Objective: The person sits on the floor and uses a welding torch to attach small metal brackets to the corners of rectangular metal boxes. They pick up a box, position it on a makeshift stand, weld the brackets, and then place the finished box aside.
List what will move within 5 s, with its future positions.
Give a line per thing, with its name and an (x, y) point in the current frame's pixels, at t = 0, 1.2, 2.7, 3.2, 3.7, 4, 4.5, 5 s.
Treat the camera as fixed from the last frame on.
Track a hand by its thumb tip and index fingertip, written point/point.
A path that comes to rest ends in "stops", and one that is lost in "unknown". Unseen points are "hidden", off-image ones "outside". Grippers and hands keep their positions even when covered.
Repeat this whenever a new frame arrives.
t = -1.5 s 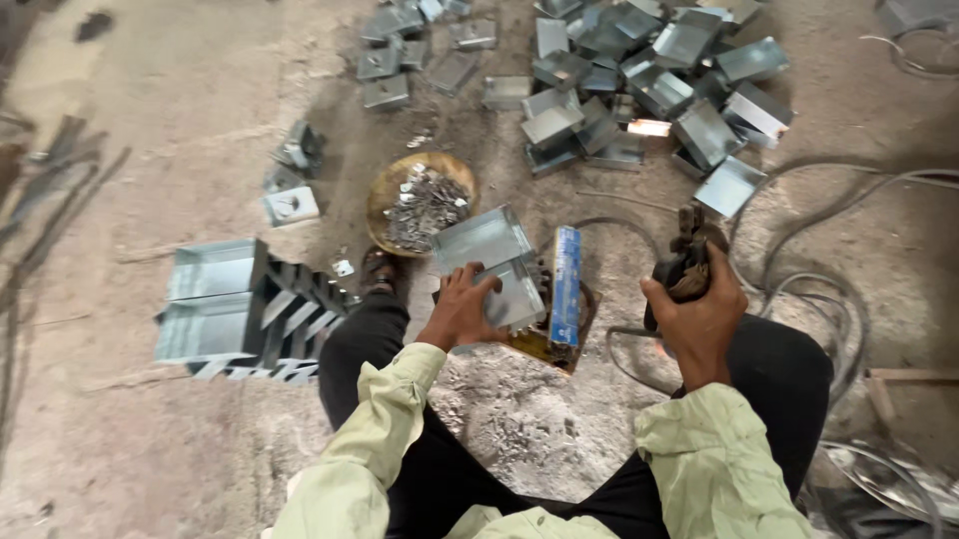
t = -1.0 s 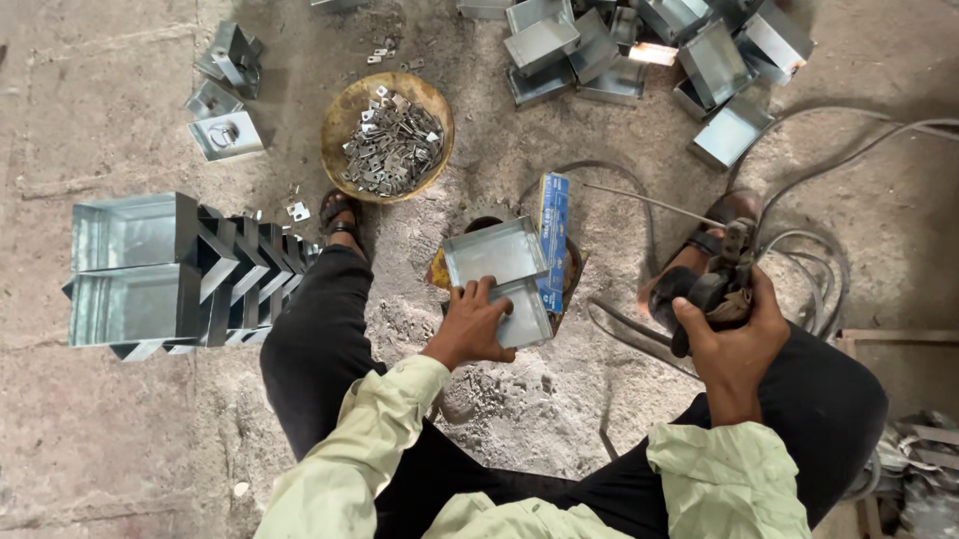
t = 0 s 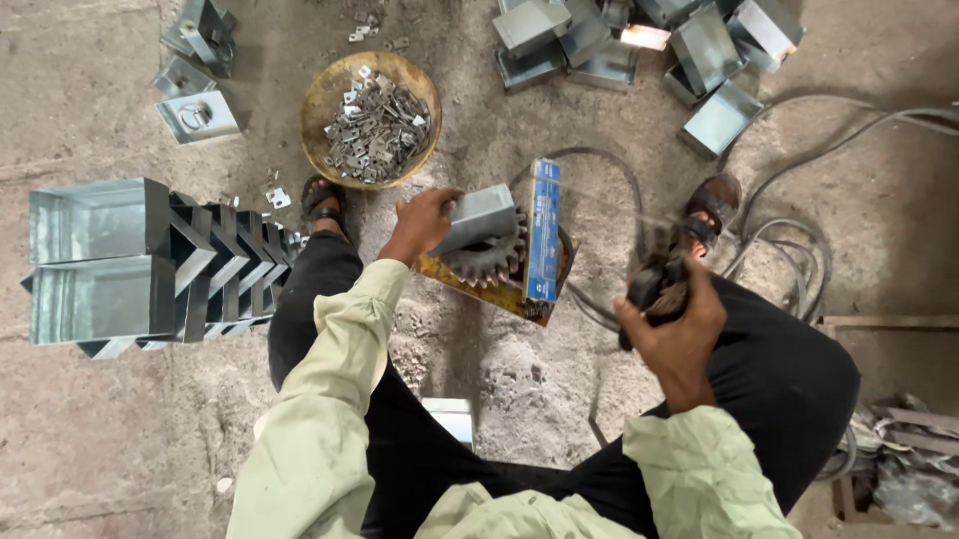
welding electrode holder with rod: (659, 281) (626, 291) (645, 272) (647, 235) (668, 251) (634, 274) (623, 286) (630, 284)
rectangular galvanized metal box: (477, 219) (471, 219) (471, 219) (502, 225) (489, 191) (473, 191) stops
left hand: (444, 215)/(459, 198) (383, 155)/(401, 156) (463, 195)/(442, 158) (502, 203)/(486, 204) (480, 190)/(480, 188) (472, 189)/(468, 185) (467, 189)/(475, 196) (472, 187)/(480, 198)
right hand: (620, 295)/(664, 255) (594, 310)/(641, 262) (608, 288)/(660, 237) (604, 242)/(678, 210) (622, 258)/(702, 227) (595, 292)/(656, 250) (591, 309)/(640, 259) (595, 307)/(649, 260)

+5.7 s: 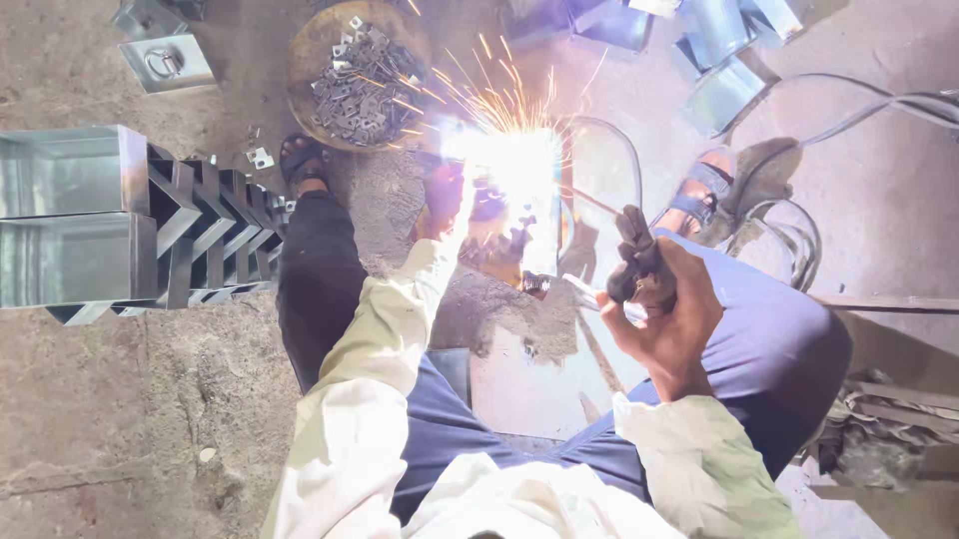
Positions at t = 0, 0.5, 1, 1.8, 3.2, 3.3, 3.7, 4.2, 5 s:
welding electrode holder with rod: (640, 265) (661, 262) (670, 255) (637, 250) (672, 244) (668, 243) (661, 249) (638, 263) (637, 259)
rectangular galvanized metal box: (472, 156) (470, 158) (469, 176) (483, 179) (483, 179) (483, 179) (477, 114) (477, 148) (479, 150)
left hand: (469, 160)/(474, 169) (470, 159)/(474, 166) (465, 222)/(477, 211) (464, 136)/(464, 116) (388, 98)/(372, 78) (460, 133)/(440, 100) (488, 144)/(470, 137) (473, 149)/(476, 153) (473, 152)/(477, 161)
right hand: (606, 289)/(662, 242) (616, 287)/(682, 238) (629, 273)/(698, 232) (600, 270)/(661, 226) (628, 263)/(701, 222) (625, 262)/(694, 220) (619, 267)/(688, 226) (601, 281)/(660, 238) (601, 280)/(662, 236)

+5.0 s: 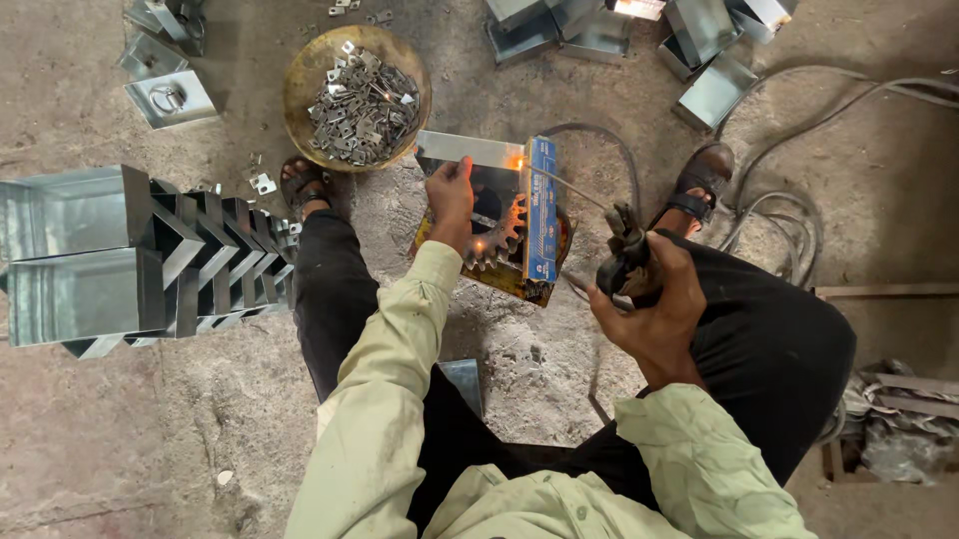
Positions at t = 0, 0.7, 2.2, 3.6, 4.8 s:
welding electrode holder with rod: (629, 259) (627, 257) (701, 257) (632, 268) (676, 246)
right hand: (595, 282)/(652, 235) (591, 281)/(650, 234) (656, 268)/(733, 236) (597, 292)/(654, 233) (629, 271)/(699, 221)

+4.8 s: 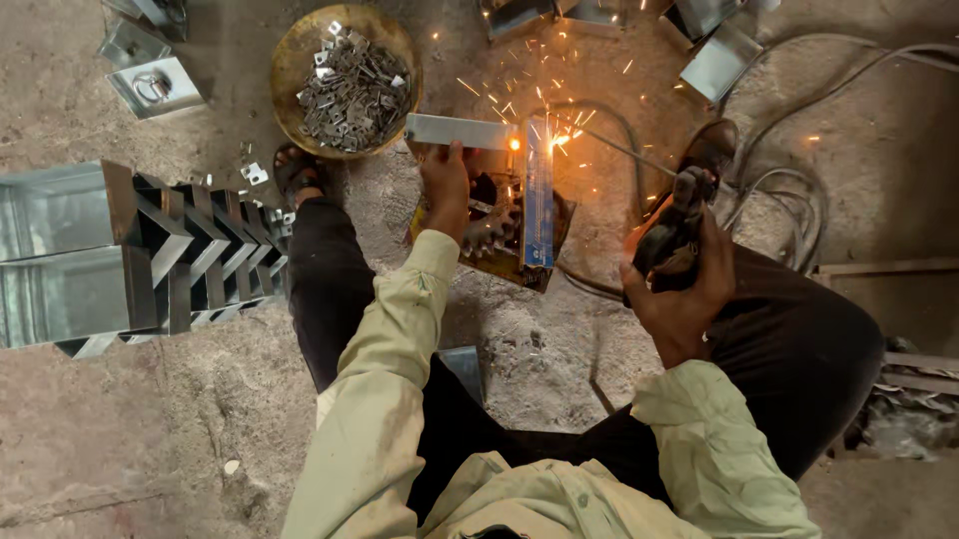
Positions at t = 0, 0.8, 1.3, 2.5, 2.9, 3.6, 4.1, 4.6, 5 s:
welding electrode holder with rod: (673, 232) (767, 248) (794, 243) (725, 243) (679, 253) (636, 244) (633, 236) stops
rectangular galvanized metal box: (462, 138) (474, 21) hidden hidden hidden hidden hidden hidden hidden
rectangular galvanized metal box: (460, 371) (460, 371) (469, 358) (396, 152) (508, 184) (482, 170) stops
left hand: (457, 141)/(466, 147) (484, 44)/(470, 21) (521, 343)/(525, 343) (415, 183)/(368, 160) (487, 190)/(493, 156) (432, 103)/(438, 90) (416, 100)/(422, 86) (421, 105)/(424, 90) (425, 105)/(427, 91)
right hand: (626, 258)/(696, 205) (720, 259)/(804, 218) (767, 260)/(816, 216) (694, 256)/(750, 208) (625, 273)/(709, 231) (602, 274)/(655, 225) (601, 264)/(654, 216) stops

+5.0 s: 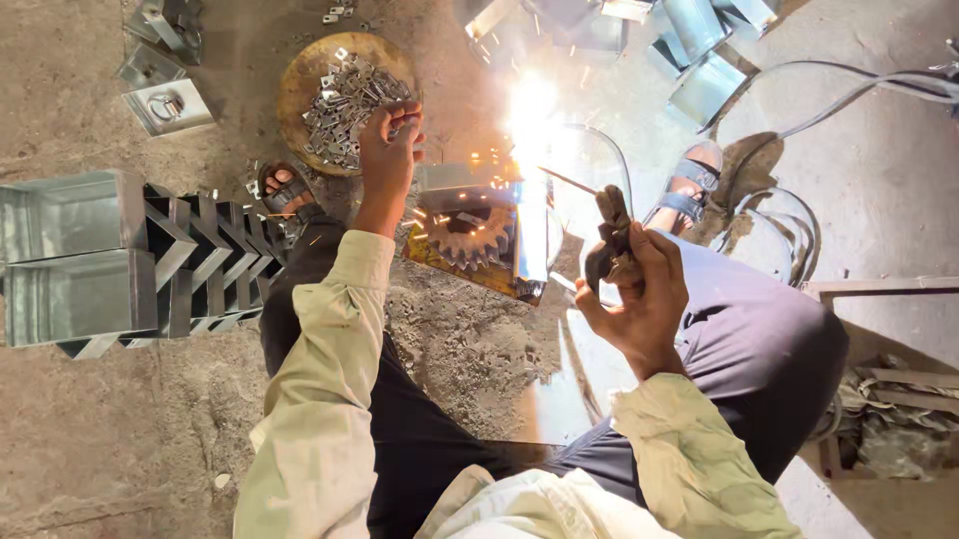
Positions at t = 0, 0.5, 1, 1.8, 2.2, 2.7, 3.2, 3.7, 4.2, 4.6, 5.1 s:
welding electrode holder with rod: (613, 246) (648, 251) (645, 257) (618, 268) (632, 267) (636, 266) (633, 263) (639, 257) (648, 252) (639, 257) (679, 247)
rectangular galvanized metal box: (468, 184) (485, 177) (463, 142) (466, 160) (464, 159) (469, 160) stops
left hand: (413, 119)/(415, 105) (487, 184)/(468, 141) (462, 145)/(457, 142) (460, 158)/(464, 170) (458, 159)/(461, 168) (463, 159)/(466, 165) (467, 160)/(470, 167) stops
right hand: (585, 278)/(632, 227) (606, 270)/(673, 227) (606, 282)/(668, 239) (588, 298)/(638, 247) (595, 295)/(657, 246) (600, 284)/(652, 237) (599, 282)/(643, 235) (602, 279)/(642, 237) (606, 272)/(661, 234) (602, 277)/(649, 235) (634, 266)/(676, 236)

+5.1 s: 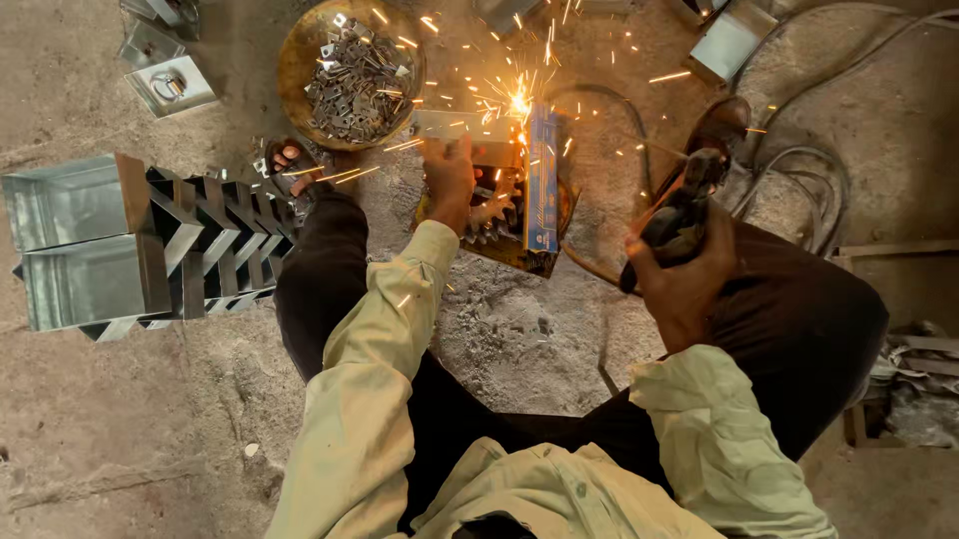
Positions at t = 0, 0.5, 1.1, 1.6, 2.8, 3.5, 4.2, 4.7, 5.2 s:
welding electrode holder with rod: (679, 217) (677, 224) (674, 227) (633, 242) (612, 244) (646, 230) (623, 247) (609, 232) (631, 226)
rectangular galvanized metal box: (466, 135) (461, 156) (489, 153) (476, 166) (476, 166) (476, 166) (454, 138) (457, 137) (462, 134)
left hand: (468, 137)/(466, 141) (461, 138)/(467, 144) (472, 160)/(486, 146) (478, 132)/(478, 107) (398, 87)/(396, 69) (485, 158)/(464, 108) (452, 136)/(454, 139) (457, 136)/(464, 143) (460, 131)/(466, 143)
right hand: (632, 239)/(676, 206) (632, 246)/(680, 210) (628, 251)/(674, 213) (599, 264)/(647, 207) (582, 271)/(615, 219) (609, 253)/(657, 204) (590, 271)/(635, 212) (575, 258)/(625, 202) (595, 242)/(638, 199)

